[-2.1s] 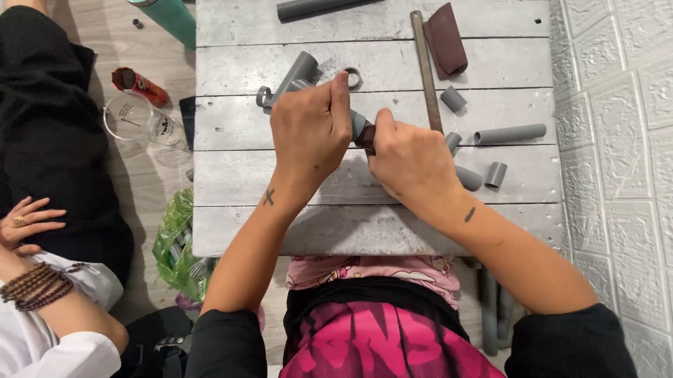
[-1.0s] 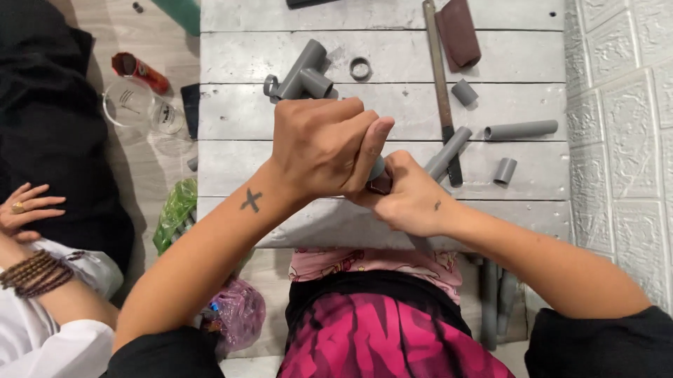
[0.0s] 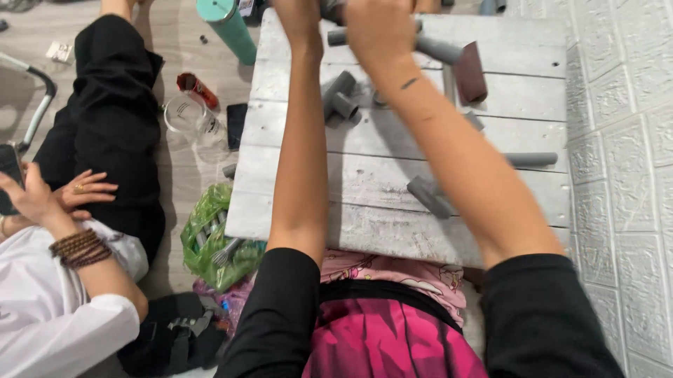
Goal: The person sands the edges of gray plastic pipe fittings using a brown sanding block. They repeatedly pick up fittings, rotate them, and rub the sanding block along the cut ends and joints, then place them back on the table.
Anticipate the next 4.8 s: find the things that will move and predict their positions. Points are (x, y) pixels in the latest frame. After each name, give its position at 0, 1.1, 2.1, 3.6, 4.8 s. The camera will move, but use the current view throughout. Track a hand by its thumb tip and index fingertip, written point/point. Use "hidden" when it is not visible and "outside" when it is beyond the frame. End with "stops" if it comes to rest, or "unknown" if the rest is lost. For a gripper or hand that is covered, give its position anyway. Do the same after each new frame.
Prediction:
gray plastic elbow fitting: hidden (287, 9) (356, 65) (341, 87) (326, 84)
gray pipe wrapped in brown sandpaper: (394, 34) (328, 55) (437, 70) (391, 99) (408, 62)
right hand: (363, 15)/(363, 20) (309, 56)/(316, 66) (396, 62)/(406, 67) (370, 110)/(387, 109) (417, 64)/(420, 38)

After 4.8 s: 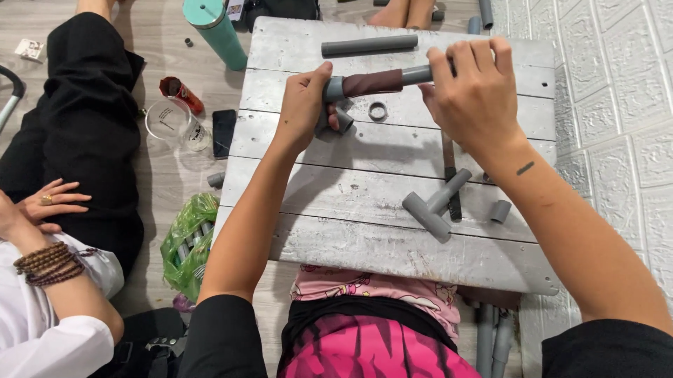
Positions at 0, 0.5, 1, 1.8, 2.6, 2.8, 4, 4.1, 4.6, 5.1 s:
gray plastic elbow fitting: (329, 92) (349, 100) (344, 96) (343, 148) (329, 160) (325, 163) (319, 144) (330, 127) (337, 181) (364, 143)
gray pipe wrapped in brown sandpaper: (417, 76) (433, 82) (444, 88) (452, 100) (430, 132) (435, 115) (432, 164) (436, 171) (446, 137) (450, 128)
left hand: (326, 65)/(330, 95) (355, 78)/(358, 101) (379, 97)/(374, 95) (401, 149)/(375, 141) (360, 124)/(358, 128) (371, 150)/(361, 154) (373, 140)/(370, 152) (380, 132)/(375, 141) (387, 184)/(371, 179) (376, 110)/(375, 133)
right hand: (427, 78)/(433, 53) (394, 62)/(420, 85) (412, 90)/(428, 90) (407, 80)/(426, 100) (394, 135)/(413, 135) (409, 105)/(403, 100) (393, 179)/(419, 176) (392, 183)/(425, 171) (411, 147)/(400, 114) (413, 129)/(410, 118)

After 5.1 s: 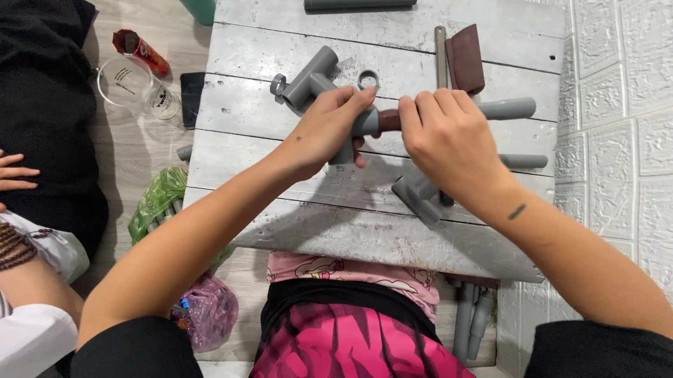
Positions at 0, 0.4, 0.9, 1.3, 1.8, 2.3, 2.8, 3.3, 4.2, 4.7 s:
gray plastic elbow fitting: (355, 128) (360, 97) (381, 104) (375, 111) (352, 121) (362, 114) (383, 119) (396, 143) (336, 39) (306, 19)
gray pipe wrapped in brown sandpaper: (452, 114) (461, 89) (428, 116) (431, 129) (433, 144) (445, 131) (465, 128) (442, 174) (433, 59) (403, 39)
left hand: (370, 91)/(369, 117) (376, 62)/(384, 88) (380, 72)/(365, 91) (375, 91)/(359, 106) (356, 84)/(343, 125) (362, 75)/(357, 122) (372, 83)/(371, 128) (396, 120)/(383, 129) outside/(317, 42) outside/(295, 17)
right hand: (411, 114)/(408, 101) (396, 67)/(404, 85) (380, 120)/(390, 126) (395, 147)/(399, 112) (429, 147)/(451, 153) (415, 112)/(417, 104) (413, 122)/(429, 126) (390, 160)/(425, 172) (386, 25)/(390, 36) (356, 29)/(363, 30)

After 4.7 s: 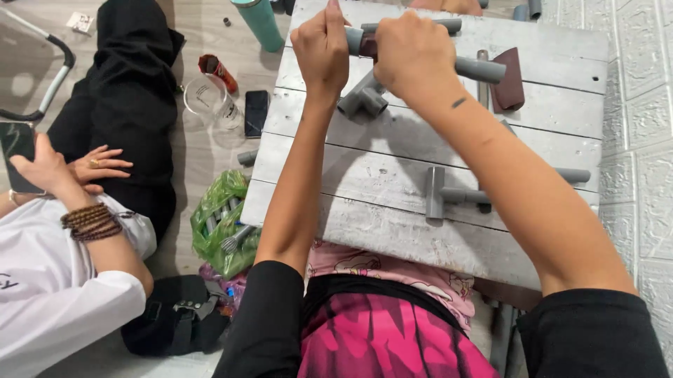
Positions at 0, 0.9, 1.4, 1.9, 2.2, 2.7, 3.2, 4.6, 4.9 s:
gray plastic elbow fitting: (351, 41) (371, 71) (342, 19) (361, 19) (371, 27) (392, 5) (413, 72) (406, 24) (366, 66)
gray pipe wrapped in brown sandpaper: (433, 60) (427, 98) (439, 26) (432, 51) (430, 71) (429, 101) (492, 95) (458, 124) (442, 130)
left hand: (329, 12)/(342, 41) (355, 34)/(364, 60) outside outside outside (441, 12)/(429, 10) (442, 96)/(437, 56) (366, 60)/(376, 17) (336, 56)/(362, 39)
right hand: (392, 53)/(398, 53) (378, 101)/(400, 106) (400, 10)/(401, 13) (385, 19)/(395, 25) (387, 43)/(396, 52) (390, 80)/(397, 83) (444, 77)/(463, 85) (452, 139)/(458, 125) (438, 143)/(447, 125)

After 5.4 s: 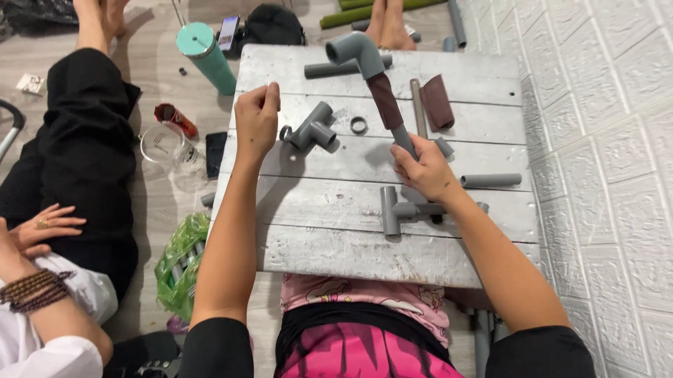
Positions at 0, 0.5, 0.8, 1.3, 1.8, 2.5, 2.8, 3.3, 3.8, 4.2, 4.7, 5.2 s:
gray plastic elbow fitting: (356, 49) (390, 30) (412, 20) (321, 78) (304, 101) (314, 137) (300, 141) (287, 108) (256, 94) (264, 103) (277, 112) (296, 106)
gray pipe wrapped in brown sandpaper: (400, 131) (407, 121) (424, 128) (394, 141) (381, 153) (379, 171) (362, 175) (354, 85) (330, 77) (329, 104) (341, 114) (345, 101)
left hand: (272, 83)/(280, 113) (276, 94)/(288, 90) (289, 99)/(297, 100) (237, 86)/(272, 81) (233, 88)/(267, 79) (316, 116)/(311, 140) (300, 114)/(298, 138) (272, 82)/(292, 106) (244, 73)/(256, 96) (246, 84)/(266, 99) (257, 91)/(276, 107) (282, 91)/(302, 107)
right hand: (392, 148)/(397, 164) (390, 141)/(395, 147) (393, 136)/(402, 145) (381, 150)/(394, 145) (378, 157)/(388, 150) (361, 176)/(383, 185) (331, 182)/(350, 186) (315, 84)/(322, 88) (288, 76)/(293, 85) (307, 97)/(305, 97) (303, 130)/(317, 126) (332, 108)/(346, 104)

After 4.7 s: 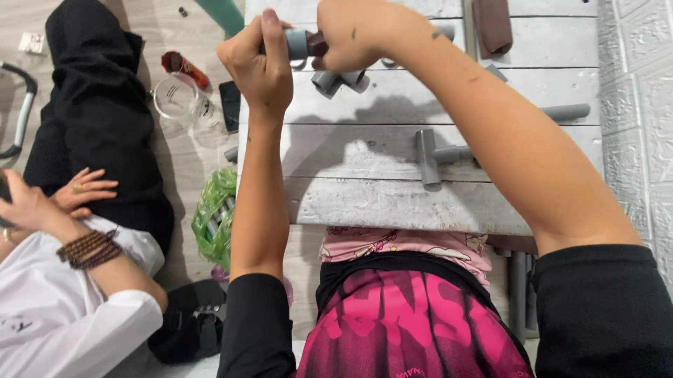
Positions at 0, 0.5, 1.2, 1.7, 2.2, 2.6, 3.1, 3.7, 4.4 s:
gray plastic elbow fitting: (293, 44) (316, 34) (334, 57) (343, 63) (368, 91) (373, 130) (315, 94) (378, 171) (392, 153)
gray pipe wrapped in brown sandpaper: (381, 38) (393, 16) (419, 31) (443, 47) (431, 80) (470, 128) (512, 68) (495, 67) (495, 67)
gray tee fitting with short pipe attached: (441, 156) (441, 156) (441, 156) (441, 156) (441, 156) (441, 156) (441, 156) (434, 149) (479, 123)
left hand: (266, 17)/(291, 37) (297, 14)/(323, 34) (312, 21)/(340, 60) (322, 38)/(351, 59) (360, 75)/(372, 77) (359, 130)/(367, 118) (276, 48)/(334, 89) (359, 98)/(406, 169) (372, 95)/(424, 128)
right hand: (324, 65)/(340, 59) (360, 33)/(379, 25) (384, 28)/(385, 41) (387, 50)/(388, 51) (396, 120)/(418, 116) (413, 182)/(446, 161) (461, 82)/(467, 57) (421, 174)/(412, 130) (450, 147)/(466, 109)

